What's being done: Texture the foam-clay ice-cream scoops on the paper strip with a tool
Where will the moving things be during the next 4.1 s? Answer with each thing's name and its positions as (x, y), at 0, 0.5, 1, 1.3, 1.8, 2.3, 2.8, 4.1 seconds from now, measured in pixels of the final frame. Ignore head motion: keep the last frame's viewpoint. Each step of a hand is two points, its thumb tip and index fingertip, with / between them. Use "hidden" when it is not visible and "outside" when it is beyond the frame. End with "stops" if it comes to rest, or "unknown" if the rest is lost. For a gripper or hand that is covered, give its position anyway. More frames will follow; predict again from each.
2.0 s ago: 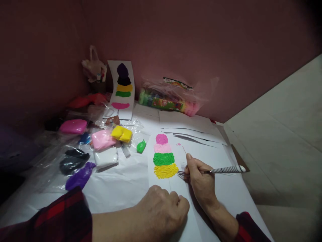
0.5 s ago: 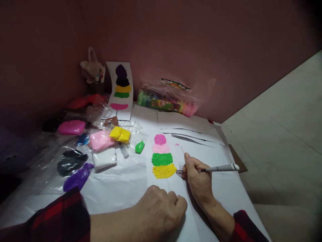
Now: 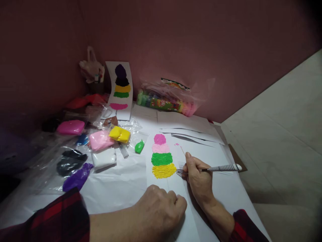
right hand: (186, 153)/(186, 172) (184, 154)/(186, 174) (184, 154)/(187, 174) (183, 154)/(186, 175) (182, 155)/(185, 175) (180, 155)/(184, 176) (180, 156)/(184, 176) (177, 158)/(184, 177)

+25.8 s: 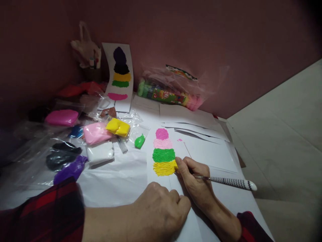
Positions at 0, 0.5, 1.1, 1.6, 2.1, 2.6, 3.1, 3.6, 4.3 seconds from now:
right hand: (177, 159)/(190, 177) (176, 159)/(190, 177) (177, 159)/(190, 178) (177, 160)/(190, 178) (176, 159)/(190, 177) (179, 157)/(187, 177) (183, 155)/(187, 176) (180, 156)/(185, 177) (179, 156)/(189, 177)

